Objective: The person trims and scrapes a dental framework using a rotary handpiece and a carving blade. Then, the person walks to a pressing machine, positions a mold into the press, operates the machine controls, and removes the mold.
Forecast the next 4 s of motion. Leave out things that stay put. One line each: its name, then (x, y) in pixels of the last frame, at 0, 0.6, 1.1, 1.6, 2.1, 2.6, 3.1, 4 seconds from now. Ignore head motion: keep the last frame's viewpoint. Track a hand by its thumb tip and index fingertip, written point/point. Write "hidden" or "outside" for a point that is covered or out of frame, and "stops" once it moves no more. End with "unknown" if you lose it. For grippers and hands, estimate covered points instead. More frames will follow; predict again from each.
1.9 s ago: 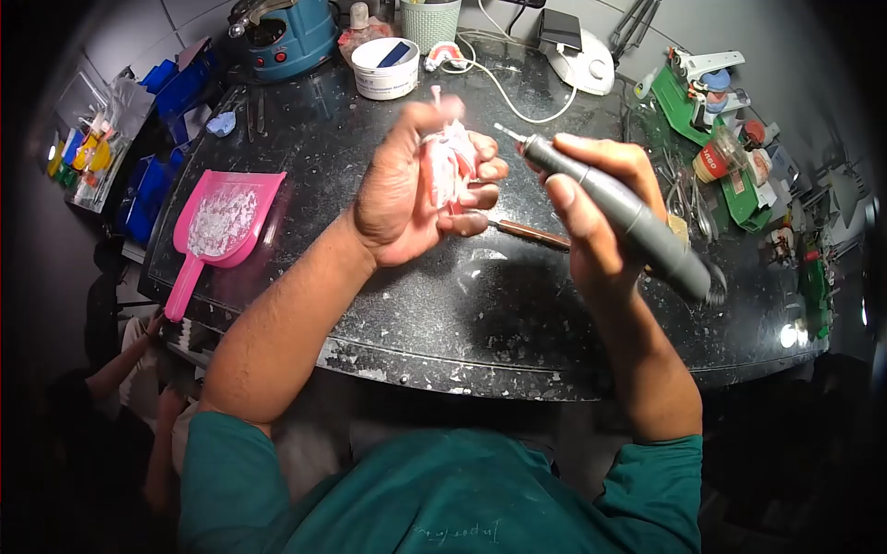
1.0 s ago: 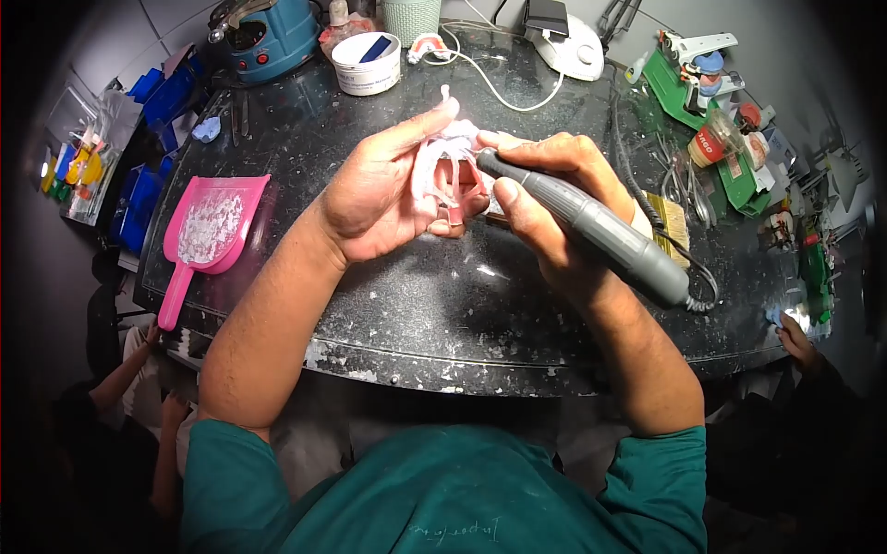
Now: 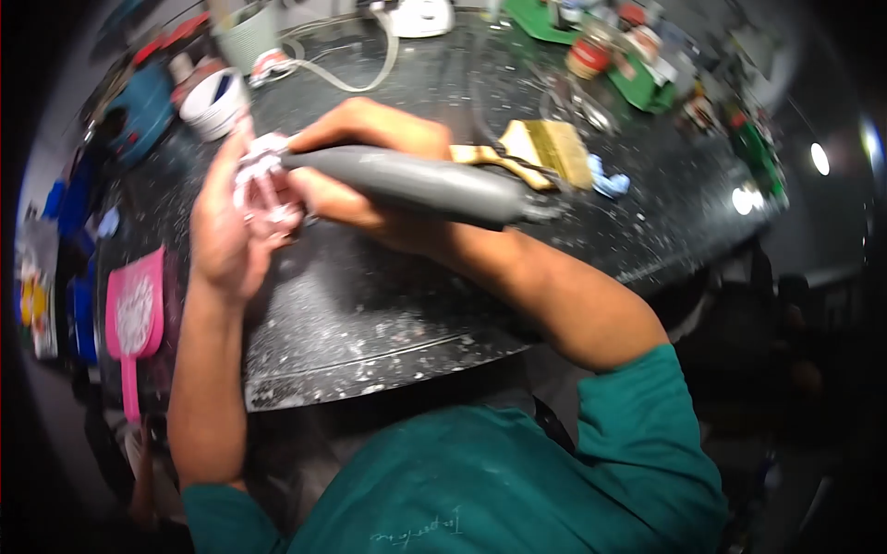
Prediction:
pink dental framework: (266, 183) (236, 166) (231, 158) (226, 157) (275, 119) (239, 140) (252, 135) (261, 134)
gray rotary handpiece: (409, 183) (450, 96) (474, 117) (454, 111) (422, 101) (368, 88) stops
wooden-handled carving knife: (368, 204) (368, 204) (368, 204) (368, 204) (368, 204) (393, 178) (320, 96) hidden
left hand: (230, 132)/(280, 138) (200, 122)/(262, 122) (208, 131)/(247, 122) (208, 128)/(232, 127) (244, 99)/(296, 90) (196, 119)/(266, 87) (198, 106)/(254, 93) (218, 117)/(274, 102)
right hand: (301, 184)/(309, 147) (335, 119)/(349, 121) (399, 98)/(412, 95) (405, 93)/(396, 94) (413, 95)/(446, 73) (392, 197)/(388, 171) (323, 123)/(333, 106) (299, 161)/(295, 136)

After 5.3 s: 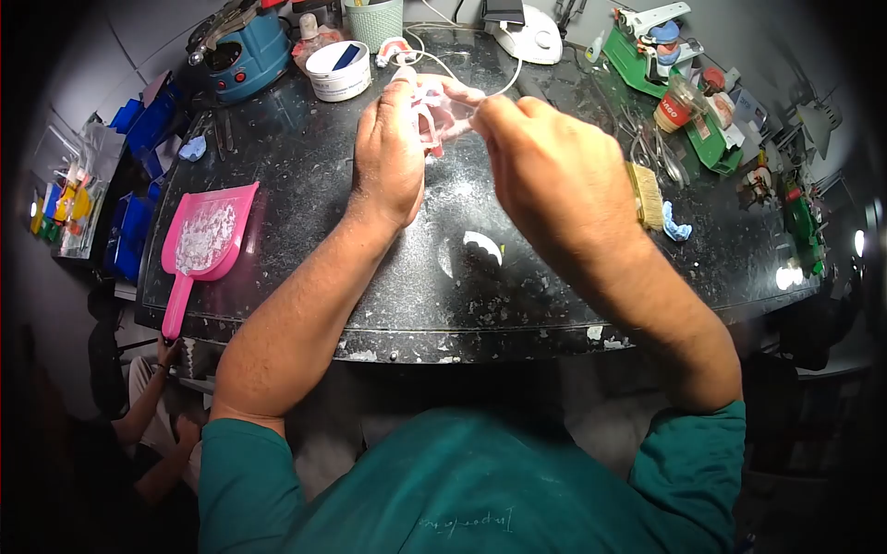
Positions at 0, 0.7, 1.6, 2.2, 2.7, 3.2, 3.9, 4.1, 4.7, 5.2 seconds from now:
pink dental framework: (434, 112) (420, 115) (440, 133) (424, 112) (433, 125) (432, 125) (418, 122) stops
wooden-handled carving knife: (471, 104) (471, 99) (462, 115) (474, 113) (463, 123) (461, 116) (473, 132) (464, 130) stops
left hand: (400, 76)/(455, 85) (381, 75)/(424, 80) (427, 100)/(453, 110) (395, 63)/(461, 75) (407, 70)/(471, 100) (405, 65)/(455, 63) (381, 54)/(465, 74) (389, 56)/(469, 80) (402, 67)/(465, 83) (397, 66)/(462, 84)
right hand: (507, 137)/(510, 132) (484, 117)/(498, 116) (485, 134)/(499, 130) (494, 121)/(508, 130) (493, 139)/(504, 148) (483, 127)/(475, 124) (497, 152)/(509, 150) (487, 148)/(496, 144) (486, 149)/(490, 151) (489, 152)/(488, 142)

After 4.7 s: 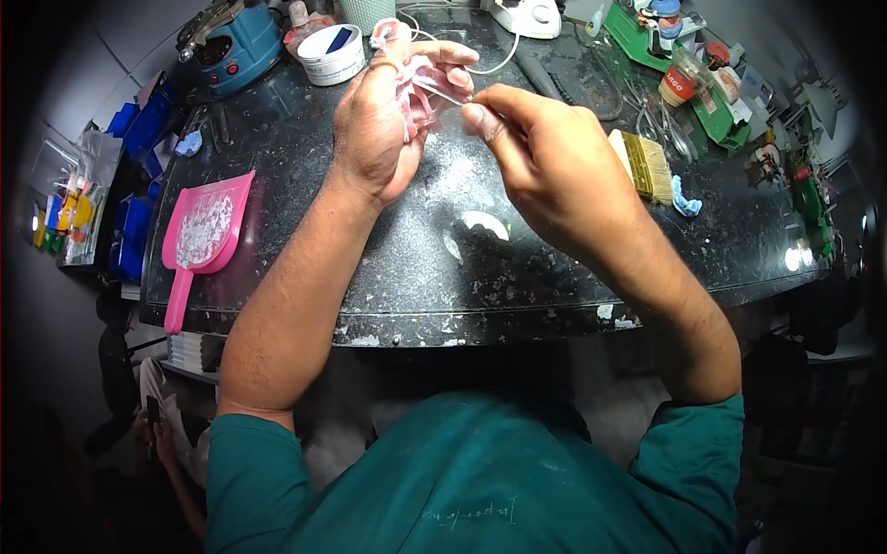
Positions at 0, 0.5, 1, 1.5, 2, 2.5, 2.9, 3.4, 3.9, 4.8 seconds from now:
pink dental framework: (416, 97) (416, 95) (414, 102) (419, 99) (414, 108) (418, 109) (422, 116) (410, 121) (418, 140) (424, 133)
wooden-handled carving knife: (459, 102) (454, 99) (459, 96) (465, 92) (459, 109) (473, 94) (467, 98) (483, 116) (456, 125) (448, 112)
left hand: (390, 41)/(457, 53) (384, 40)/(453, 54) (384, 61)/(439, 64) (384, 38)/(459, 45) (388, 44)/(434, 64) (427, 65)/(457, 90) (427, 68)/(465, 107) (422, 64)/(443, 102) (421, 71)/(478, 83) (412, 42)/(483, 71)
right hand: (481, 118)/(486, 121) (485, 121)/(484, 112) (441, 116)/(451, 120) (504, 111)/(506, 102) (480, 116)/(485, 123) (512, 116)/(527, 108) (503, 131)/(521, 119) (520, 122)/(538, 125) (505, 139)/(505, 140) (500, 132)/(514, 130)

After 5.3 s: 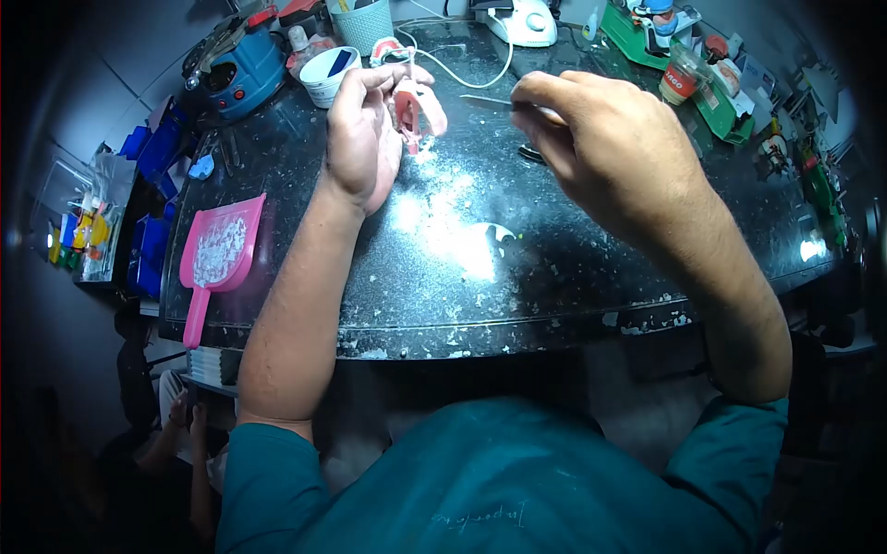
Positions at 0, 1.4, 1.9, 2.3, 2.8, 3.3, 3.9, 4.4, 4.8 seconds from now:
pink dental framework: (417, 114) (400, 154) (399, 145) (409, 128) (423, 141) (420, 148) (441, 151) (442, 160) (440, 160)
wooden-handled carving knife: (504, 105) (427, 133) (440, 131) (511, 90) (494, 115) (478, 136) (502, 139) (503, 151) (492, 153)
left hand: (378, 66)/(423, 74) (395, 77)/(462, 96) (376, 68)/(414, 107) (396, 73)/(452, 94) (406, 87)/(490, 100) (426, 93)/(478, 127) (428, 96)/(487, 120) (442, 100)/(485, 139) (449, 106)/(488, 140)
right hand: (535, 116)/(540, 111) (495, 162)/(497, 134) (497, 152)/(512, 146) (547, 105)/(557, 96) (531, 131)/(540, 113) (528, 155)/(530, 150) (532, 163)/(556, 163) (550, 181)/(562, 181) (548, 191)/(558, 188)

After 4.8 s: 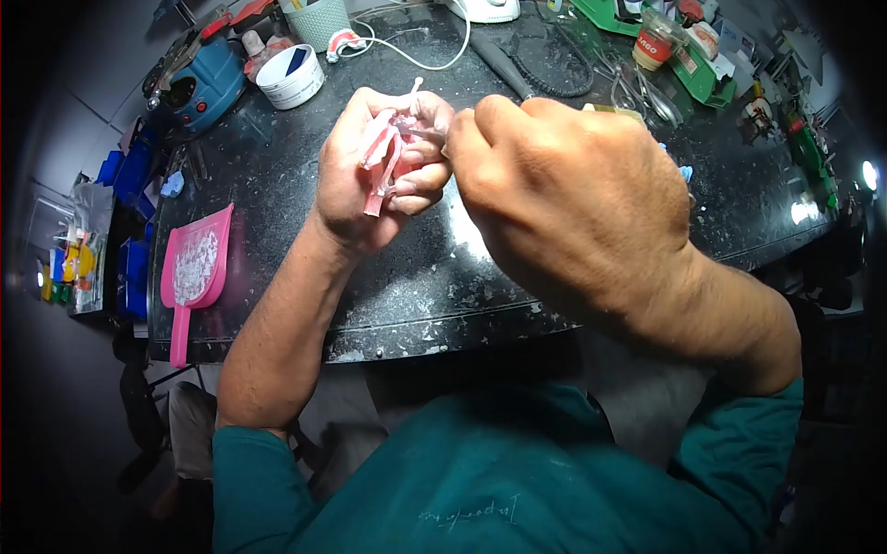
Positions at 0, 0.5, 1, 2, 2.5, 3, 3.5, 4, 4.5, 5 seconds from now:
pink dental framework: (387, 150) (385, 157) (391, 154) (385, 153) (395, 155) (401, 183) (442, 120) (458, 112) (445, 106) (438, 125)
wooden-handled carving knife: (437, 136) (468, 132) (462, 130) (469, 131) (435, 138) (487, 126) (543, 118) (516, 106) (527, 69) (531, 93)
left hand: (392, 92)/(435, 122) (393, 99)/(457, 117) (385, 98)/(457, 115) (380, 97)/(455, 111) (379, 91)/(454, 111) (410, 114)/(453, 168) (398, 93)/(460, 88) (379, 83)/(460, 70) (428, 88)/(453, 81) (293, 57)/(490, 81)
right hand: (503, 170)/(514, 166) (513, 146)/(532, 138) (501, 148)/(531, 143) (504, 150)/(533, 147) (503, 170)/(517, 167) (501, 176)/(523, 168) (527, 173)/(544, 136) (488, 126)/(495, 107) (527, 90)/(503, 97) (502, 116)/(490, 101)

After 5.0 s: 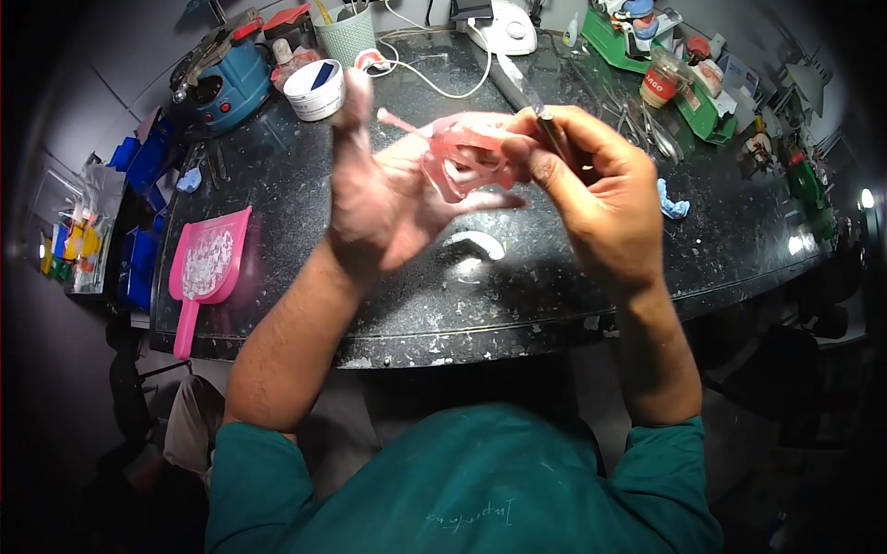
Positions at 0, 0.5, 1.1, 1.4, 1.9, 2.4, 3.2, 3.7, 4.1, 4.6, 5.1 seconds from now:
pink dental framework: (468, 155) (411, 160) (391, 180) (396, 189) (418, 188) (382, 168) (401, 189) (416, 190) (401, 189) (422, 207) (389, 165)
wooden-handled carving knife: (550, 133) (496, 166) (469, 224) (461, 217) (457, 212) (465, 198) (461, 211) (451, 223) (466, 216) (452, 223) (431, 203)
left hand: (346, 76)/(515, 119) (411, 100)/(441, 155) (389, 99)/(405, 189) (393, 116)/(404, 192) (431, 132)/(444, 182) (374, 92)/(407, 166) (385, 114)/(417, 194) (402, 116)/(436, 185) (392, 113)/(417, 193) (441, 156)/(468, 160) (375, 101)/(410, 153)
right hand: (524, 151)/(514, 137) (510, 195)/(491, 123) (491, 249)/(502, 235) (486, 245)/(503, 239) (484, 236)/(500, 232) (494, 205)/(509, 203) (490, 221)/(494, 205) (468, 236)/(495, 260) (501, 229)/(515, 219) (485, 235)/(515, 236) (462, 225)/(498, 228)

